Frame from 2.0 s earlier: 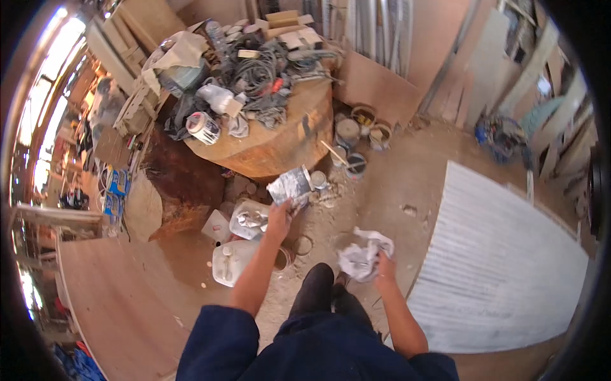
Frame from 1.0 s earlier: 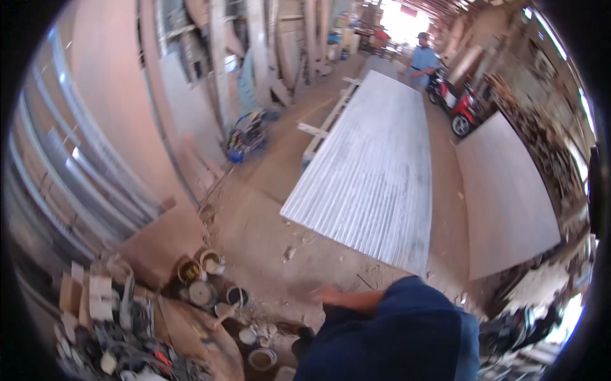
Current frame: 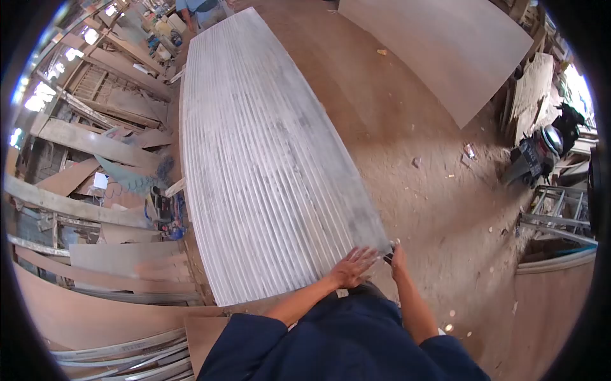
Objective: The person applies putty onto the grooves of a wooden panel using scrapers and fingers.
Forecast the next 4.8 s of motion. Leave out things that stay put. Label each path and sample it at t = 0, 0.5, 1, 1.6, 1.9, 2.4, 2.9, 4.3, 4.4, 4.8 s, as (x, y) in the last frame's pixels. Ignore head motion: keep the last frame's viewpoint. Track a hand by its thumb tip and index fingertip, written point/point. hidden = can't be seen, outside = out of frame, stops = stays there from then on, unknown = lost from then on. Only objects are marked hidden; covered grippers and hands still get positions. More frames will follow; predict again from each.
small sandpaper piece: hidden (290, 122) (328, 165) hidden hidden hidden hidden hidden hidden outside
small sandpaper piece: (390, 256) (391, 330) (371, 332) hidden hidden hidden hidden (397, 300) (389, 322) outside
left hand: (368, 278)/(374, 258) (299, 134)/(292, 120) (332, 181)/(329, 161) (393, 272)/(395, 253) (380, 267)/(377, 246) (356, 178)/(338, 168) (329, 133)/(311, 133) (445, 347)/(446, 345) (436, 361)/(436, 359) outside
right hand: (397, 241)/(387, 243) (398, 323)/(392, 326) (381, 325)/(373, 327) (392, 370)/(386, 369) (399, 361)/(394, 361) (447, 300)/(442, 304) (480, 211)/(479, 217) (400, 300)/(392, 303) (395, 322)/(387, 324) outside

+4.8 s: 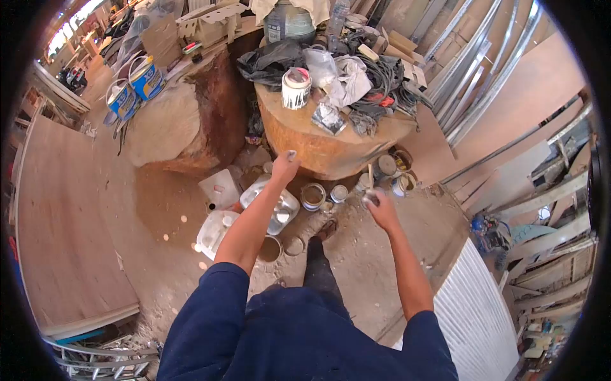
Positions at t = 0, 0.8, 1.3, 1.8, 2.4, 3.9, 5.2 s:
wide metal scraper with putty: (328, 118) (349, 117) (394, 180) (444, 262) (467, 334) (467, 359) (470, 352)
small metal scraper: hidden (370, 118) (435, 192) (447, 280) (479, 379) (485, 376) (484, 378)
left hand: (300, 160)/(294, 154) (336, 113)/(337, 112) (382, 169)/(385, 167) (443, 248)/(445, 244) (469, 336)/(470, 331) (477, 355)/(474, 356) (481, 344)/(479, 349)
right hand: (365, 202)/(368, 194) (366, 120)/(373, 114) (444, 190)/(438, 188) (458, 268)/(455, 262) outside/(485, 379) outside/(488, 377) outside

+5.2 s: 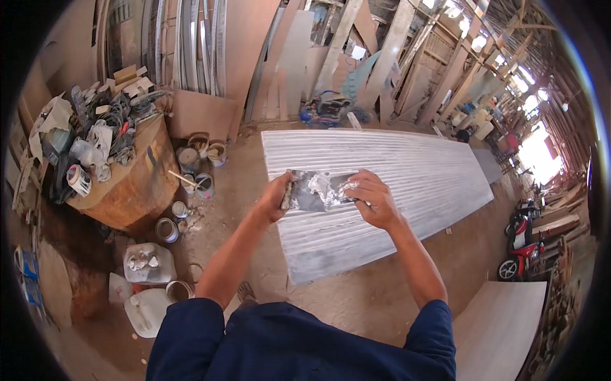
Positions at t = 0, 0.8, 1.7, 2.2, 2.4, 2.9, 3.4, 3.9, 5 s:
wide metal scraper with putty: (308, 191) (224, 239) (267, 202) (273, 194) (266, 193) (267, 196) (215, 239) (201, 252) (241, 257)
small metal scraper: (342, 189) (352, 216) (301, 189) (301, 194) (308, 192) (296, 186) (308, 208) (283, 220) (322, 214)
left hand: (296, 175)/(303, 180) (204, 236)/(212, 234) (251, 197)/(257, 199) (254, 189)/(261, 188) (247, 192)/(253, 189) (251, 186)/(256, 189) (200, 234)/(205, 236) (187, 250)/(193, 249) (225, 250)/(229, 252)
right hand: (358, 199)/(349, 193) (360, 220)/(357, 210) (313, 193)/(313, 178) (307, 206)/(298, 198) (321, 202)/(312, 193) (318, 188)/(304, 190) (310, 211)/(308, 201) (286, 224)/(279, 218) (327, 218)/(319, 211)

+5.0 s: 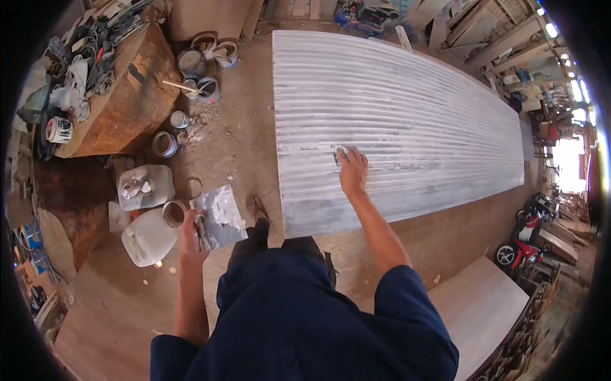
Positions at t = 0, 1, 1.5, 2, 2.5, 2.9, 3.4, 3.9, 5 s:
wide metal scraper with putty: (219, 217) (301, 206) (290, 191) (191, 182) (158, 210) (202, 227) (233, 240) (254, 216) (329, 210)
small metal scraper: (341, 155) (400, 155) (409, 144) (278, 147) (279, 149) (337, 161) (337, 163) (362, 161) (414, 164)
left hand: (197, 210)/(203, 210) (283, 193)/(291, 193) (276, 172)/(286, 176) (179, 164)/(192, 169) (144, 195)/(156, 194) (182, 214)/(194, 212) (210, 227)/(223, 224) (232, 200)/(242, 202) (314, 192)/(322, 196)
right hand: (346, 163)/(337, 151) (402, 163)/(397, 153) (410, 153)/(408, 146) (280, 158)/(281, 154) (283, 153)/(280, 142) (344, 170)/(335, 158) (343, 173)/(337, 160) (369, 173)/(362, 159) (416, 173)/(414, 161)

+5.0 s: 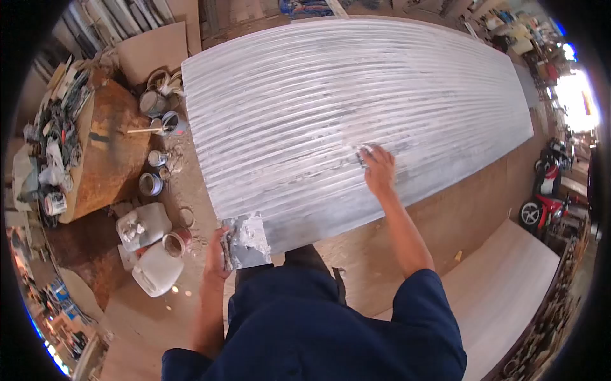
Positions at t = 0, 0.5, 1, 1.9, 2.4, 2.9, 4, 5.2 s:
wide metal scraper with putty: (246, 241) (204, 237) (134, 241) (193, 251) (262, 256) (270, 254) (246, 261) (206, 258)
small metal scraper: (364, 154) (319, 151) (191, 195) (437, 148) (411, 154) (397, 160) (349, 175) (281, 195)
left hand: (224, 227)/(237, 227) (186, 218)/(200, 219) (121, 229)/(132, 229) (172, 240)/(184, 236) (234, 248)/(247, 240) (241, 244)/(254, 237) (221, 251)/(234, 246) (184, 249)/(196, 246)
right hand: (370, 165)/(363, 151) (321, 161)/(318, 151) (190, 203)/(194, 197) (438, 155)/(438, 142) (416, 164)/(409, 150) (402, 169)/(396, 154) (356, 186)/(347, 170) (289, 203)/(278, 190)

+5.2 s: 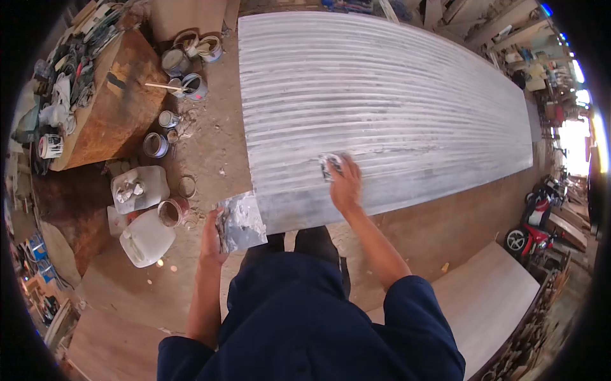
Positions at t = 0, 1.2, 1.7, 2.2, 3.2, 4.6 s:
wide metal scraper with putty: (242, 222) (227, 182) (178, 200) (205, 212) (306, 239) (281, 212)
small metal scraper: (330, 167) (361, 146) (233, 169) (361, 184) (401, 117) (370, 120)
left hand: (216, 208)/(230, 207) (211, 159)/(227, 164) (162, 182)/(176, 184) (186, 191)/(202, 191) (279, 233)/(295, 221) (253, 201)/(268, 196)
right hand: (337, 177)/(329, 161) (362, 157)/(361, 147) (238, 182)/(242, 173) (369, 184)/(365, 175) (406, 127)/(401, 113) (374, 133)/(368, 117)

